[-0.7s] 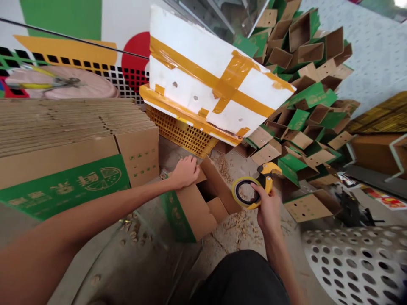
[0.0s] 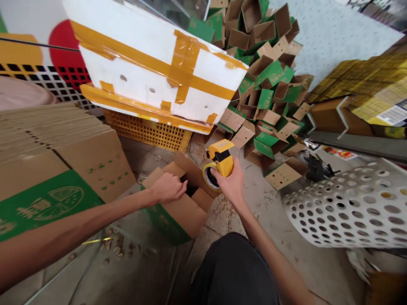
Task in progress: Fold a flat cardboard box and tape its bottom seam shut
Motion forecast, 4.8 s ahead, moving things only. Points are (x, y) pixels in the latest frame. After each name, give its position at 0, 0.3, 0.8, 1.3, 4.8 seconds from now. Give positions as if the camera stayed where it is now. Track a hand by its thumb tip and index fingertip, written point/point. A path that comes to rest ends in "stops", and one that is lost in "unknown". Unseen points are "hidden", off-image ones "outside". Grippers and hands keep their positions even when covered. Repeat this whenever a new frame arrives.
brown and green cardboard box: (180, 200) (186, 204) (184, 207) (183, 211) (180, 214)
yellow tape dispenser: (219, 164) (215, 165) (219, 164) (219, 167) (195, 185)
left hand: (186, 183)/(175, 189) (192, 194)/(186, 198) (198, 206)/(202, 196) (202, 201)/(200, 178) (186, 191)/(182, 191)
right hand: (211, 168)/(226, 167) (214, 163)/(221, 162) (218, 161)/(220, 162) (218, 165)/(223, 166) (203, 174)/(206, 194)

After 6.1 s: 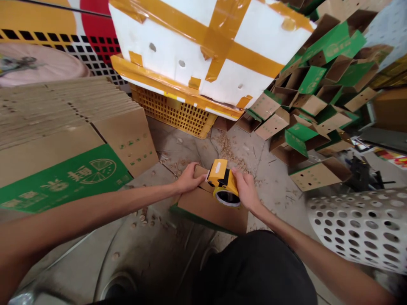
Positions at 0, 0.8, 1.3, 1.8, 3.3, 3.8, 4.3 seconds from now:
yellow tape dispenser: (223, 182) (216, 180) (217, 181) hidden (217, 179) (215, 180) (213, 181)
left hand: (205, 176)/(200, 165) (194, 156)/(198, 156) (200, 163)/(202, 171) (203, 175)/(205, 179) (202, 171)/(200, 177) (198, 173)/(200, 176) (194, 176)/(199, 171)
right hand: (232, 167)/(238, 185) (220, 165)/(229, 182) (223, 167)/(230, 183) unknown

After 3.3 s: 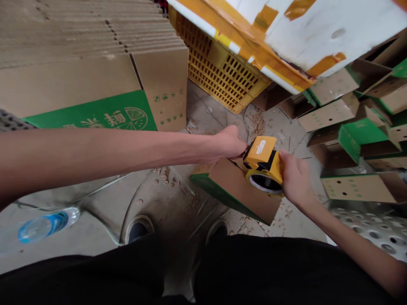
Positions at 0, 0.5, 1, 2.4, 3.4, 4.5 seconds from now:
yellow tape dispenser: (264, 164) (262, 164) (260, 164) (256, 165) (260, 172) (266, 177)
left hand: (252, 149)/(250, 155) (246, 151)/(249, 154) (241, 154)/(246, 148) (240, 148)/(234, 153) (212, 129)/(202, 135) (186, 126)/(179, 136)
right hand: (279, 150)/(282, 170) (277, 149)/(282, 171) (274, 149)/(282, 173) (270, 148)/(282, 176) (272, 158)/(283, 183) (281, 164)/(287, 187)

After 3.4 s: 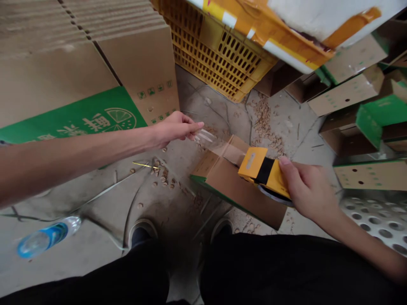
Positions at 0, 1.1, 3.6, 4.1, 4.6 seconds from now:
yellow tape dispenser: (264, 174) (272, 179) (266, 177) stops
left hand: (206, 125)/(195, 133) (180, 123)/(173, 136) unknown
right hand: (279, 158)/(293, 186) (291, 165)/(297, 191) (276, 163)/(291, 189) stops

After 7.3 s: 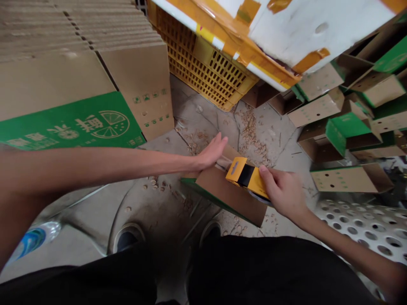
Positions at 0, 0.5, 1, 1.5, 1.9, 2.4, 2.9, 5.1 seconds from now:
brown and green cardboard box: hidden (226, 185) (226, 187) (227, 188) (225, 188) (235, 190) (234, 188) (229, 186)
yellow tape dispenser: (247, 178) (246, 177) (248, 177) (246, 176) (251, 176) (258, 185) (255, 187) (299, 233)
right hand: (259, 165)/(268, 188) (257, 165)/(267, 187) (256, 163)/(267, 185) (257, 163)/(270, 185) (253, 160)/(255, 166) (265, 176)/(266, 188) (266, 179)/(265, 185) (310, 224)/(310, 241)

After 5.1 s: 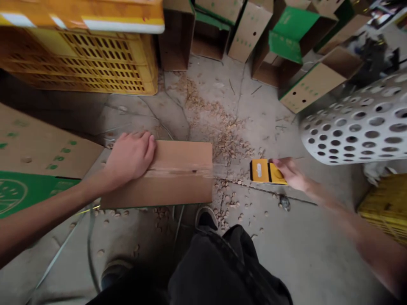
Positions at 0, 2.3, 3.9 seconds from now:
brown and green cardboard box: (162, 173) (165, 173) (150, 175)
yellow tape dispenser: (267, 171) (229, 145) (116, 117)
left hand: (154, 140)/(151, 146) (156, 138)/(155, 141) (101, 153)/(107, 156)
right hand: (271, 156)/(281, 172) (248, 122)/(248, 139) (112, 84)/(127, 106)

